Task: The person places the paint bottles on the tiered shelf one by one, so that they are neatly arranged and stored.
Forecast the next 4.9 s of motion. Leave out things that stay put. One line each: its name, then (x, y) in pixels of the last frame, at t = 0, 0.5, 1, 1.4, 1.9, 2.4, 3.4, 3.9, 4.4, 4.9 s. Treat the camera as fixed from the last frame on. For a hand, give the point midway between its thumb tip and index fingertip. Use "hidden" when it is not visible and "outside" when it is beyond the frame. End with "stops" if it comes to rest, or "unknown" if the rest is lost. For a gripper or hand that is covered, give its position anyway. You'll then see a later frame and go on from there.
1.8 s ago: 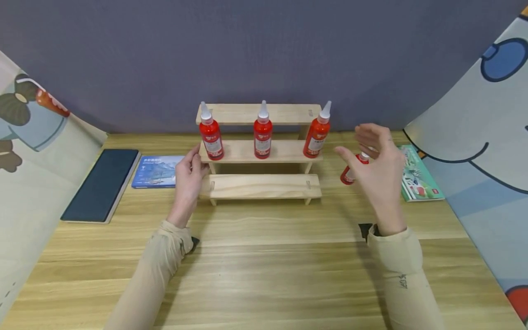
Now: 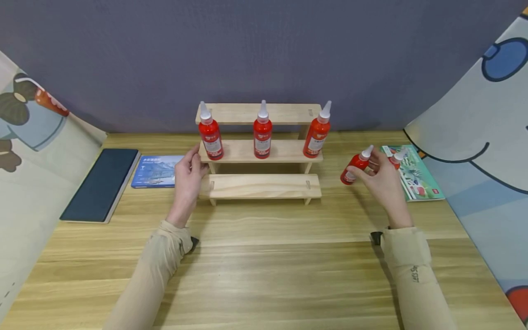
red paint bottle with white nozzle: (356, 167) (355, 167) (356, 167) (355, 167) (355, 167) (356, 167) (356, 163) (351, 162) (338, 165) (323, 169)
right hand: (362, 157) (363, 159) (362, 161) (362, 162) (362, 162) (362, 162) (363, 157) (358, 156) (344, 160) (328, 166)

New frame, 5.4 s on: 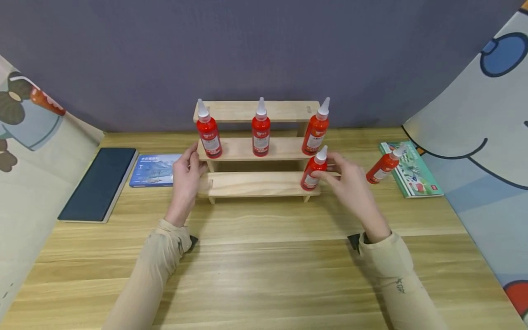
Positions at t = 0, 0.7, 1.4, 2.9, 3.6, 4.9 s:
right hand: (319, 166) (319, 165) (330, 157) (395, 141) (398, 149) (395, 160)

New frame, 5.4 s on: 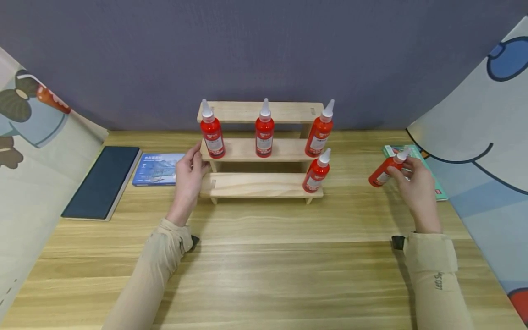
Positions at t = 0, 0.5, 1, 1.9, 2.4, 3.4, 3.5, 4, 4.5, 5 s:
red paint bottle with white nozzle: (387, 170) (389, 170) (386, 169) (382, 173) (369, 180) (313, 186) (308, 186) (282, 181) (267, 174) (262, 172)
right hand: (400, 163) (401, 164) (401, 162) (398, 167) (383, 175) (320, 182) (313, 181) (287, 176) (270, 168) (265, 167)

